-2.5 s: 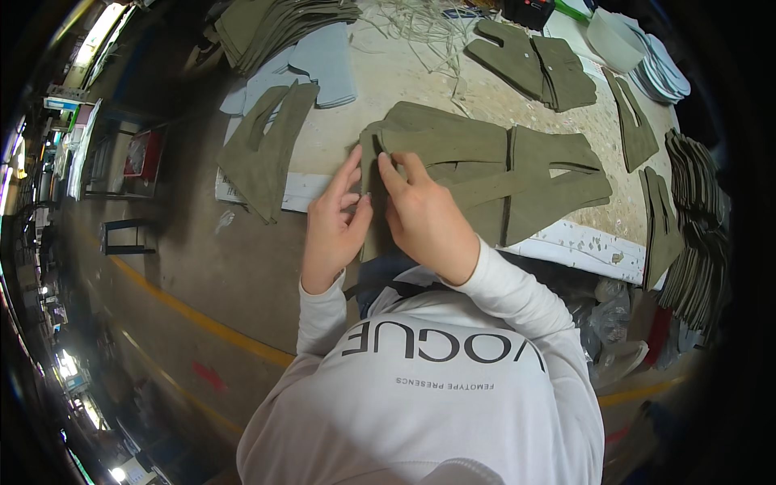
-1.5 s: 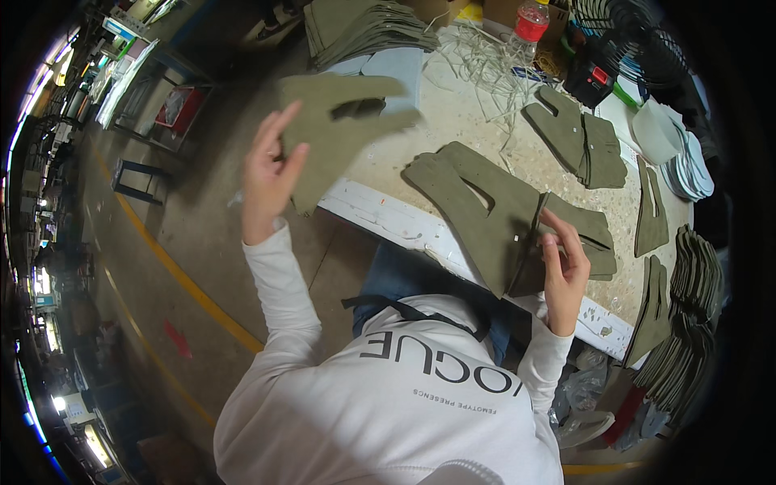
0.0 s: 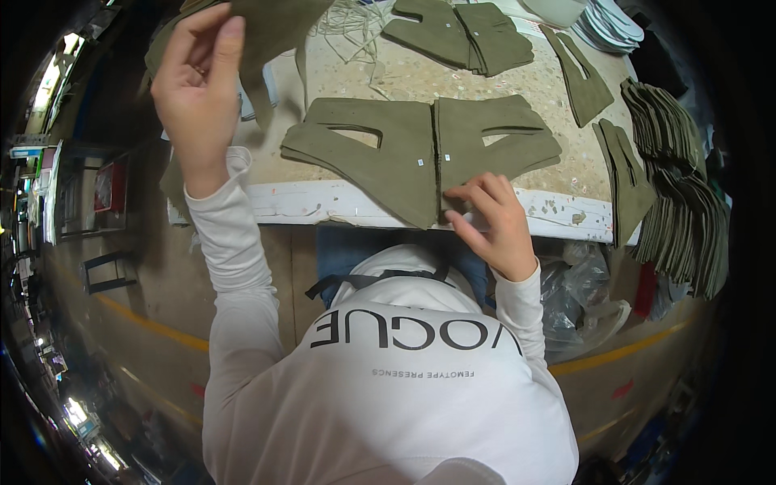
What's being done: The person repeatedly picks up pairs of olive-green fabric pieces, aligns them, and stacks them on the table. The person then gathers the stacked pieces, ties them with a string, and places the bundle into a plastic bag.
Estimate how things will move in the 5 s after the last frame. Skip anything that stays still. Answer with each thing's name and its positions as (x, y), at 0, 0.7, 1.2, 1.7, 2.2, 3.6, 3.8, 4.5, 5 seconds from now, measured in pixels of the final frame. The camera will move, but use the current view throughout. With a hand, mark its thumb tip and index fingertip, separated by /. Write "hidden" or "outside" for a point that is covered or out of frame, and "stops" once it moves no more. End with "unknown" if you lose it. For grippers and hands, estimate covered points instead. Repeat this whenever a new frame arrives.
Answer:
large slotted olive fabric piece: (269, 36) (383, 155) (329, 147) stops
large slotted olive fabric piece: (485, 145) (486, 149) (491, 149) (527, 139) stops
small notched olive fabric piece: (430, 30) (430, 30) (430, 30) (430, 30) (442, 31) (399, 142) (400, 154) (403, 141) (403, 141)
small notched olive fabric piece: (495, 39) (495, 39) (495, 39) (495, 39) (497, 31) (482, 152) (475, 159) stops
left hand: (227, 26)/(219, 15) (410, 232)/(423, 219) (415, 203)/(421, 184) (444, 69)/(448, 51) (428, 15)/(424, 12) (410, 207)/(420, 198) (413, 218)/(423, 210) (399, 202)/(409, 190) (450, 172)/(467, 129)
right hand: (454, 220)/(455, 193) (466, 225)/(462, 206) (455, 228)/(460, 211) (491, 48)/(496, 39) (493, 67)/(492, 57) (465, 211)/(460, 195) (457, 231)/(453, 213) (460, 231)/(461, 213) (494, 215)/(491, 203)

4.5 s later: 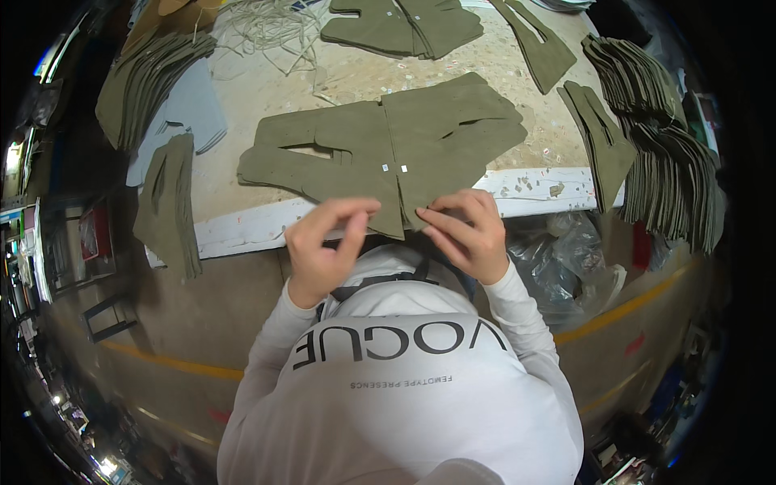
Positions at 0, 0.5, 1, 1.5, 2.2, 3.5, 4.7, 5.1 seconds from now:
large slotted olive fabric piece: (285, 164) (285, 164) (285, 164) (285, 164) (276, 161) (399, 157) (349, 165) (490, 101)
large slotted olive fabric piece: (489, 119) (482, 115) (321, 156) (187, 197) (170, 208) (358, 155) (329, 165) (352, 161)
small notched olive fabric piece: (358, 164) (358, 164) (358, 164) (358, 164) (326, 176) (460, 140) (404, 150) (482, 115)
small notched olive fabric piece: (436, 152) (426, 150) (264, 185) (168, 236) (147, 247) (288, 180) (279, 188) (286, 201)
left hand: (360, 210)/(369, 196) (409, 168)/(419, 120) (242, 195)/(237, 153) (139, 250)/(129, 208) (122, 271)/(110, 231) (273, 205)/(260, 156) (278, 202)/(269, 163) (277, 226)/(260, 181)
right hand: (432, 226)/(428, 208) (462, 206)/(457, 194) (400, 175)/(406, 147) (398, 240)/(390, 209) (393, 170)/(382, 125) (513, 135)/(501, 81) (457, 142)/(440, 100) (527, 94)/(498, 29)

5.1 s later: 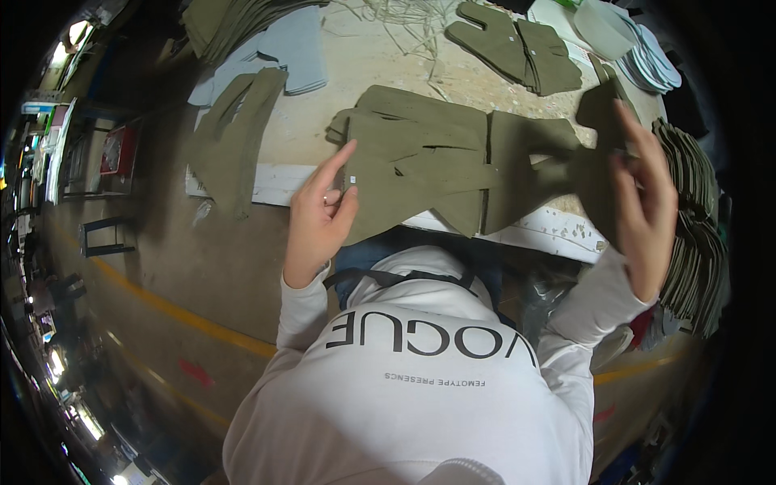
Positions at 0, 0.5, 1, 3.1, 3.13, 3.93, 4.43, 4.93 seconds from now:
large slotted olive fabric piece: (603, 158) (406, 168) (371, 155) (239, 132) stops
large slotted olive fabric piece: (449, 127) (449, 127) hidden (397, 102) (382, 81) (425, 153) (422, 146) (326, 87)
left hand: (350, 194)/(350, 143) (354, 196)/(343, 138) (361, 166)/(374, 111) (353, 74)/(342, 63) (331, 54)/(317, 44) (439, 224)/(455, 213) (407, 179)/(409, 173) (335, 120)/(358, 88)
right hand: (620, 161)/(619, 103) (370, 187)/(366, 137) (478, 133)/(469, 100) (499, 237)/(502, 215) (500, 236)/(502, 215) (499, 233)/(497, 208) (470, 247)/(467, 221) (469, 248)/(467, 219)

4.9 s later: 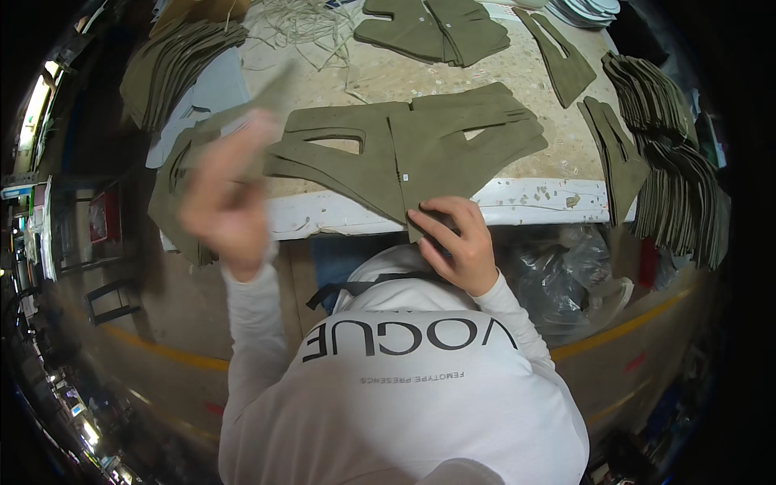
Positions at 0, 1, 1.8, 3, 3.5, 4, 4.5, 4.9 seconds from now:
large slotted olive fabric piece: (236, 133) (297, 162) stops
large slotted olive fabric piece: (451, 148) (493, 130) (493, 130) (493, 130) (493, 130) (493, 130) (487, 129) (326, 169)
small notched olive fabric piece: (404, 28) (404, 28) (404, 29) (359, 175) stops
small notched olive fabric piece: (472, 30) (472, 30) (460, 30) (458, 135) (436, 172) (430, 169) (434, 154) (278, 188)
left hand: (251, 161)/(258, 128) (337, 173)/(343, 152) (376, 32)/(367, 15) (355, 212)/(343, 180) (358, 224)/(349, 189) (354, 208)/(356, 185) (394, 186)/(412, 134) (257, 201)/(266, 158)
right hand: (427, 240)/(415, 213) (492, 146)/(489, 134) (488, 30)/(497, 24) (474, 170)/(475, 136) (451, 214)/(456, 171) (437, 239)/(426, 209) (446, 223)/(441, 200) (417, 178)/(423, 126)

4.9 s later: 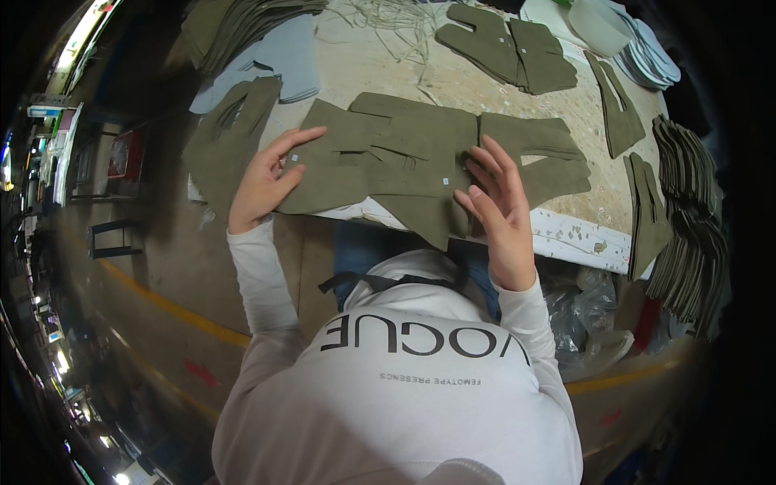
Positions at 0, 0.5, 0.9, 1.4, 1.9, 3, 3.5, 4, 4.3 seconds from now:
large slotted olive fabric piece: (388, 133) (416, 163) (496, 186) (383, 160) (389, 163) (399, 164) (365, 177) (237, 145) (231, 145)
large slotted olive fabric piece: (388, 158) (401, 145) (415, 164) (373, 169) (384, 171) hidden hidden hidden hidden
small notched olive fabric piece: (424, 176) (477, 196) (540, 193) (457, 177) (455, 177) hidden hidden hidden hidden
small notched olive fabric piece: (325, 164) (344, 160) (356, 171) (334, 174) (334, 178) hidden hidden hidden hidden
left hand: (304, 171)/(324, 131) (329, 169)/(339, 125) (318, 166)/(319, 141) (320, 164)/(323, 142) (322, 176)/(326, 144) (310, 177)/(312, 137) (338, 186)/(339, 138) (204, 168)/(189, 146) (215, 167)/(201, 145)
right hand: (473, 189)/(487, 141) (498, 219)/(501, 155) (601, 244)/(579, 148) (491, 195)/(481, 148) (496, 189)/(486, 145) (343, 195)/(329, 154) (394, 171)/(384, 139) (524, 171)/(517, 148) (540, 197)/(535, 183)

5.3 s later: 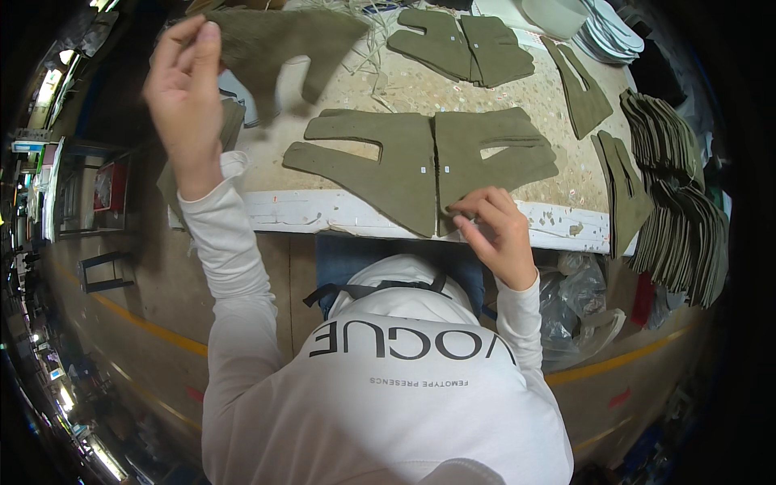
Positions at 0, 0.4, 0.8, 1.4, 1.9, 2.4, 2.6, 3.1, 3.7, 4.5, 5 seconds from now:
large slotted olive fabric piece: (273, 51) (370, 157) (379, 164) (387, 169) stops
large slotted olive fabric piece: (483, 158) (488, 152) (475, 162) (472, 169) (472, 169) (472, 169) (472, 169) (472, 169) (472, 169) (472, 169) (517, 151)
small notched olive fabric piece: (434, 44) (434, 44) (434, 44) (434, 44) (434, 44) (439, 38) (441, 41) (400, 28) (384, 151) (387, 180) (387, 180)
small notched olive fabric piece: (498, 51) (498, 51) (498, 51) (498, 51) (498, 51) (494, 49) (495, 50) (527, 57) (461, 162) (458, 179) (467, 164)
left hand: (216, 32)/(217, 24) (400, 210)/(411, 202) (408, 247)/(417, 239) (431, 59)/(432, 49) (451, 75)/(446, 61) (455, 74)/(448, 58) (451, 63)/(447, 55) outside (391, 200)/(402, 188) (394, 245)/(405, 234) (435, 189)/(432, 155)
right hand: (464, 220)/(462, 209) (481, 213)/(477, 204) (445, 247)/(444, 235) (523, 51)/(530, 47) (516, 57)/(525, 53) (515, 62)/(526, 64) (515, 60)/(527, 56) (527, 49)/(523, 30) (474, 195)/(485, 159) (471, 228)/(481, 194) (457, 236)/(458, 217)

